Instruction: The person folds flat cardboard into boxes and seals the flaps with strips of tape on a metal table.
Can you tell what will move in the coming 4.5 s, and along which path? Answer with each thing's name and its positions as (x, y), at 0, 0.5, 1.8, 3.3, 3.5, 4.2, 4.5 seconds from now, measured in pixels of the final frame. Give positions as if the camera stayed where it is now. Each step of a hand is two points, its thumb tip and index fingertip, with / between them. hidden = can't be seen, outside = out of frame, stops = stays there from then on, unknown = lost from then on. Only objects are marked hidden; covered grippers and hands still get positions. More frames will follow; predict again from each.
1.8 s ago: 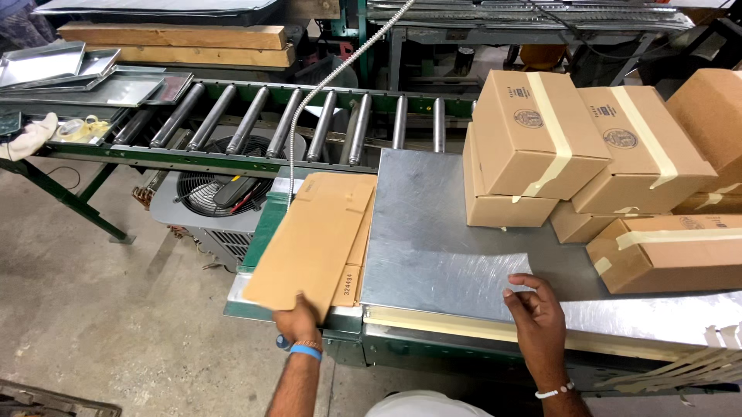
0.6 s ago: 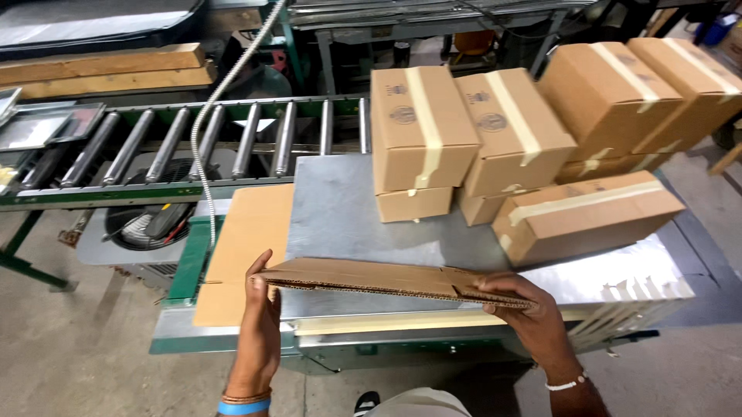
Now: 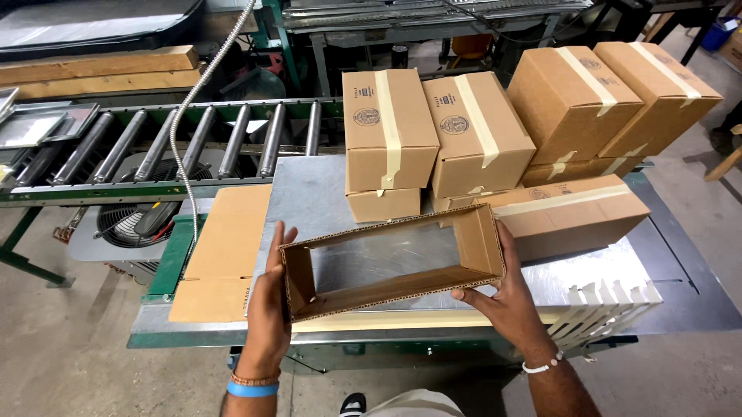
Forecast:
long brown cardboard box: (392, 262) (376, 257) (382, 250) (381, 248) (378, 244) (371, 242) (369, 235)
strip of masking tape: hidden hidden hidden outside (518, 409) (390, 262) (384, 258)
left hand: (275, 266)/(279, 224) (299, 262)/(294, 214) (353, 286)/(358, 234) (353, 283)/(353, 231) (351, 283)/(352, 230) (351, 279)/(356, 229) (378, 258)/(364, 221)
right hand: (455, 293)/(496, 223) (438, 282)/(442, 253) (563, 268)/(568, 251) (582, 403)/(579, 411) (527, 360)/(515, 353) (398, 228)/(401, 218) (393, 227)/(405, 214)

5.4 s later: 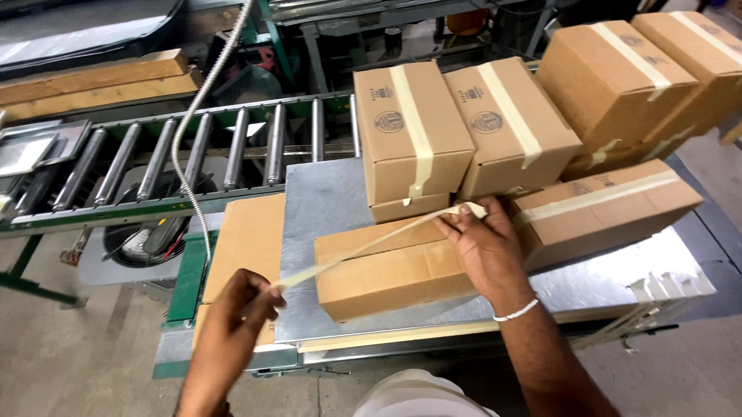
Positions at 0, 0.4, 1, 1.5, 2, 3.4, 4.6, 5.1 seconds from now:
strip of masking tape: (377, 241) (364, 247) (397, 248) (400, 246) (404, 247) (404, 244) (419, 242) (415, 244)
left hand: (281, 292)/(273, 298) (259, 274)/(252, 270) (306, 263)/(295, 263) (315, 261)/(301, 261) (319, 255)/(313, 259) (321, 262)/(308, 260) stops
right hand: (461, 214)/(473, 212) (474, 208)/(487, 207) (506, 208)/(510, 212) (515, 207)/(517, 215) (512, 208)/(514, 213) (514, 210)/(511, 215) (548, 205)/(550, 212) (531, 214)/(537, 224)

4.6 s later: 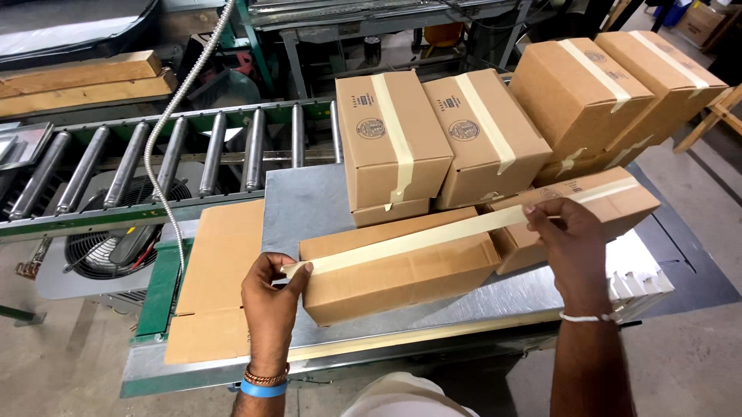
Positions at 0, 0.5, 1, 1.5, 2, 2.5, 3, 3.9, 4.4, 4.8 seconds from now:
strip of masking tape: (406, 243) (402, 246) (401, 246) (397, 247) (393, 250) (392, 248) (392, 247) (384, 248) stops
left hand: (306, 267)/(294, 266) (306, 267)/(294, 267) (306, 266)/(293, 266) (303, 262)/(292, 265) (297, 265)/(283, 263) (294, 262)/(288, 263) (293, 267)/(292, 271) (301, 268)/(286, 253) (380, 298)/(369, 245) (344, 298)/(297, 243)
right hand: (527, 207)/(530, 213) (512, 215)/(517, 226) (506, 224)/(510, 231) (495, 233)/(501, 237) (490, 237)/(490, 244) (487, 244)/(484, 248) (486, 248)/(490, 249) (500, 245)/(497, 255) (376, 288)/(371, 245) (423, 278)/(441, 226)

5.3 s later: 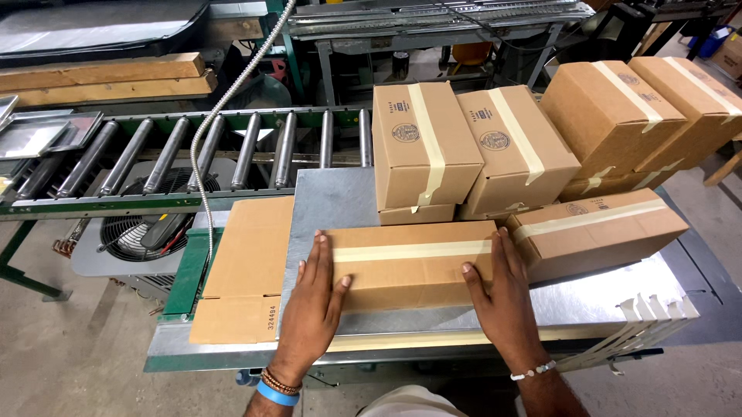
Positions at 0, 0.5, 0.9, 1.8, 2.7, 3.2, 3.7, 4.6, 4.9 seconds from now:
long brown cardboard box: (413, 265) (411, 267) (413, 302) (416, 277) (427, 276) (426, 273) (423, 275) (419, 277) (423, 268)
strip of masking tape: hidden hidden hidden hidden hidden hidden hidden (502, 369) (484, 368)
left hand: (350, 280)/(327, 237) (335, 277)/(324, 247) (285, 309)/(304, 305) (381, 302)/(352, 286) (420, 299)/(390, 254) (419, 300)/(399, 266) (417, 301)/(395, 268) (418, 297)/(394, 261) (417, 295)/(396, 259)
right hand: (466, 268)/(493, 232) (489, 259)/(481, 256) (570, 291)/(525, 284) (473, 298)/(479, 275) (490, 278)/(489, 255) (680, 298)/(681, 285) (646, 318)/(643, 317) (504, 368)/(493, 365) (481, 351)/(476, 355)

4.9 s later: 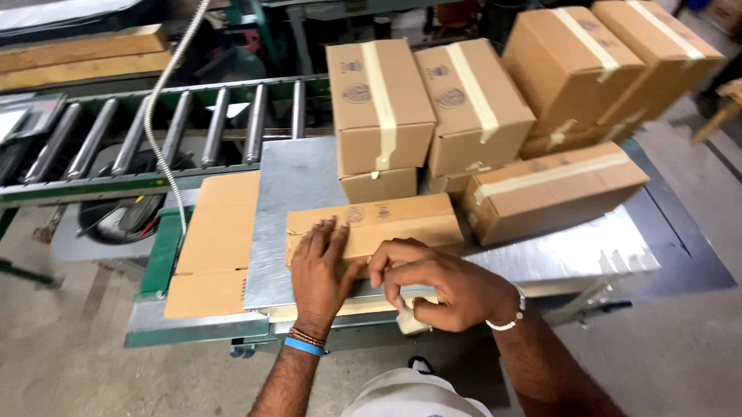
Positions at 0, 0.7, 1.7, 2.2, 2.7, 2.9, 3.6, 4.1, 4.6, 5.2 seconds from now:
strip of masking tape: (410, 320) (367, 266) (329, 237) (356, 212) (338, 220) (319, 211) (322, 218) (322, 229) (339, 210) (373, 191)
left hand: (370, 258)/(348, 224) (357, 241)/(351, 223) (229, 295)/(226, 298) (259, 239)/(264, 239) (237, 230)/(239, 231) (196, 233)/(202, 231) (188, 260)/(196, 262) (184, 272)/(186, 275) (213, 238)/(217, 242) (304, 235)/(292, 203)
right hand: (410, 304)/(402, 308) (400, 230)/(387, 208) (415, 198)/(430, 179) (454, 176)/(452, 166) (444, 183)/(449, 171) (439, 184)/(447, 176) (422, 198)/(439, 173) (414, 207)/(435, 179) (442, 190)/(457, 173) (456, 185)/(464, 178)

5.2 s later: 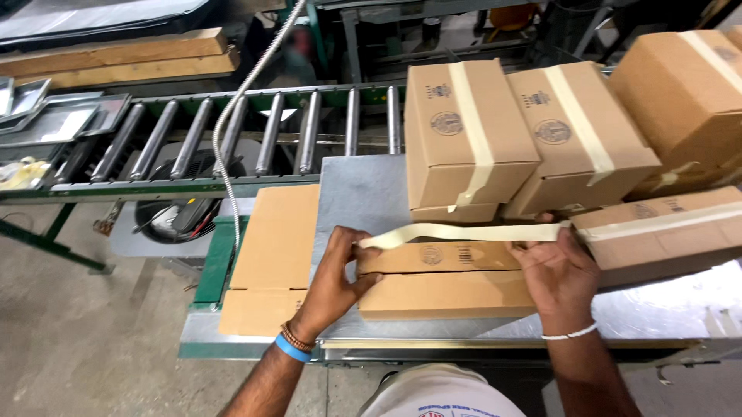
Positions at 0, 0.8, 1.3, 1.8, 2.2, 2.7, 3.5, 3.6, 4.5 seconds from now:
strip of masking tape: (461, 233) (455, 233) (448, 254) (451, 255) (451, 255) (454, 254) (500, 265) (512, 261) (490, 276)
left hand: (383, 277)/(372, 241) (375, 280)/(365, 241) (354, 269)/(349, 278) (360, 266)/(354, 270) (361, 268)/(349, 261) (355, 264)/(364, 259) (381, 295)/(376, 263) (380, 293)/(376, 262) (371, 288)/(372, 264)
right hand: (560, 233)/(570, 225) (545, 239)/(555, 231) (558, 240)/(563, 232) (555, 244)/(566, 232) (552, 244)/(561, 234) (551, 245)/(563, 241) (631, 253)/(680, 227) (668, 249)/(703, 238) (656, 275)/(662, 283)

